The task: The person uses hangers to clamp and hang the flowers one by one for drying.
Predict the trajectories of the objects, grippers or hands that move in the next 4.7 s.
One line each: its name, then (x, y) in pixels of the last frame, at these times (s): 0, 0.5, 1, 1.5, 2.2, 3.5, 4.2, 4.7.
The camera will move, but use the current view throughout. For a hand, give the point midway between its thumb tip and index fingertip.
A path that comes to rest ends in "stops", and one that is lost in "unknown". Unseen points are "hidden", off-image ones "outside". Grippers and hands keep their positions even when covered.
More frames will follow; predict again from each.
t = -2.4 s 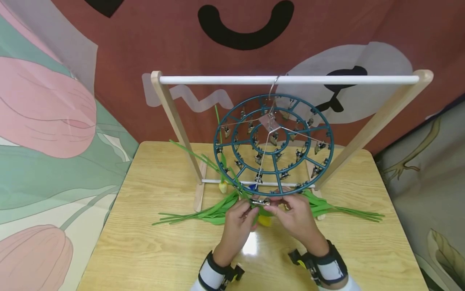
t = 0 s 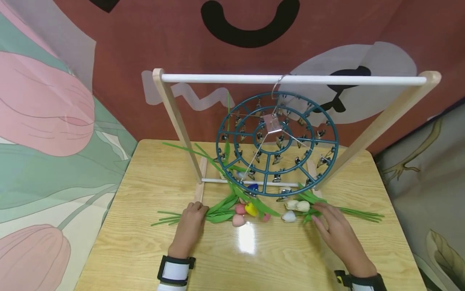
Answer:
blue tulip: (216, 208) (216, 208) (212, 205) (212, 206) (208, 200) (216, 229) (243, 225) (243, 215)
left hand: (208, 211) (206, 213) (204, 211) (202, 211) (187, 207) (203, 231) (231, 226) (251, 234)
right hand: (315, 213) (311, 216) (309, 217) (309, 218) (308, 220) (301, 226) (279, 231) (283, 225)

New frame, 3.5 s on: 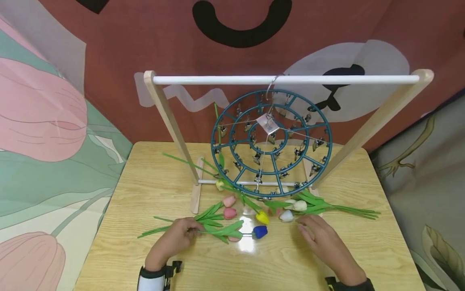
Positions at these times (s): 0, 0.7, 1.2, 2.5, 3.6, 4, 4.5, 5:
blue tulip: (214, 231) (241, 227) (240, 216) (235, 196) (238, 195) (241, 197) (240, 189) (237, 197)
left hand: (201, 234) (229, 228) (249, 235) (266, 217) (265, 206) (267, 204) (267, 208) (264, 205)
right hand: (300, 225) (277, 232) (281, 225) (298, 189) (285, 198) (279, 198) (275, 200) (276, 203)

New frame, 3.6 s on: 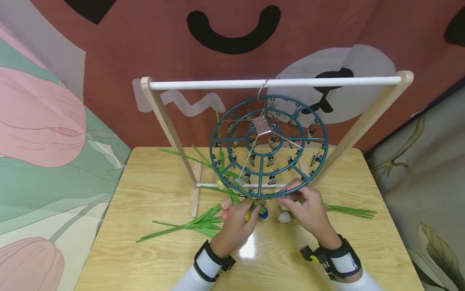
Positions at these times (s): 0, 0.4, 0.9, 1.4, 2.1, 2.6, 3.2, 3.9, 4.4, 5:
rose-pink tulip: (194, 225) (194, 225) (194, 225) (194, 225) (194, 225) (194, 225) (194, 225) (198, 221) (202, 221) (222, 220)
left hand: (264, 206) (266, 204) (266, 208) (263, 206) (257, 206) (246, 211) (202, 219) (199, 219) (207, 220) (246, 225)
right hand: (282, 197) (277, 197) (273, 199) (274, 202) (308, 205) (317, 205) (323, 204) (320, 205) (307, 212) (261, 230)

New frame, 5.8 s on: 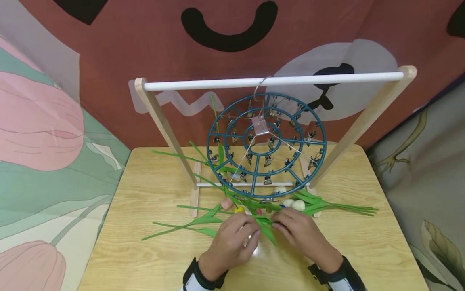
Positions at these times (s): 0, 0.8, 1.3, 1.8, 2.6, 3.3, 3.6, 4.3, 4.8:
rose-pink tulip: (236, 214) (240, 212) (240, 203) (235, 198) (233, 190) (234, 189) (234, 189) (229, 189) (222, 191)
left hand: (262, 230) (263, 215) (274, 221) (277, 220) (267, 209) (265, 217) (267, 214) (258, 215) (240, 204)
right hand: (273, 224) (291, 213) (303, 180) (295, 191) (279, 206) (272, 208) (271, 206) (283, 206) (296, 207)

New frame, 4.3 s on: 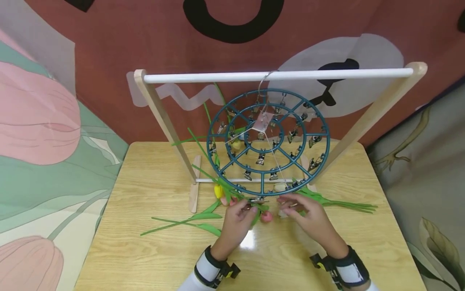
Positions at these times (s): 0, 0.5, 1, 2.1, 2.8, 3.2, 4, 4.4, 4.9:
round teal clip hanger: (268, 141) (264, 140) (267, 144) (269, 151) stops
rose-pink tulip: (230, 185) (223, 187) (210, 186) (202, 178) (216, 181) stops
pale pink tulip: (192, 217) (192, 217) (192, 217) (192, 217) (192, 217) (191, 217) (186, 214) (182, 215) (185, 208)
left hand: (259, 211) (241, 200) (226, 192) (218, 185) (190, 220) (187, 222) (184, 217) (180, 214) (183, 206)
right hand: (284, 203) (296, 203) (297, 204) (308, 198) (315, 196) (315, 196) (306, 202) (301, 204) (295, 206)

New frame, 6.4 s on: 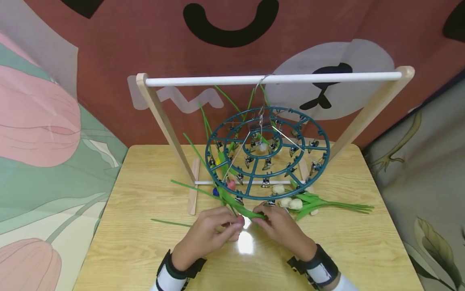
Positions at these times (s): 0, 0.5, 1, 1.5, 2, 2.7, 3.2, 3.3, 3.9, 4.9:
pale pink tulip: (223, 200) (220, 195) (221, 192) (222, 189) (222, 189) (223, 190) (222, 188) (223, 190) (232, 198) (232, 198)
pale pink tulip: (193, 226) (193, 226) (193, 226) (193, 226) (193, 226) (193, 226) (193, 226) (193, 226) (193, 226) (212, 227)
left hand: (243, 226) (235, 205) (234, 204) (234, 197) (237, 199) (238, 199) (236, 201) (235, 202) (206, 220) (209, 227)
right hand: (253, 219) (246, 214) (238, 199) (244, 197) (244, 197) (243, 196) (249, 205) (262, 210) (302, 201) (303, 207)

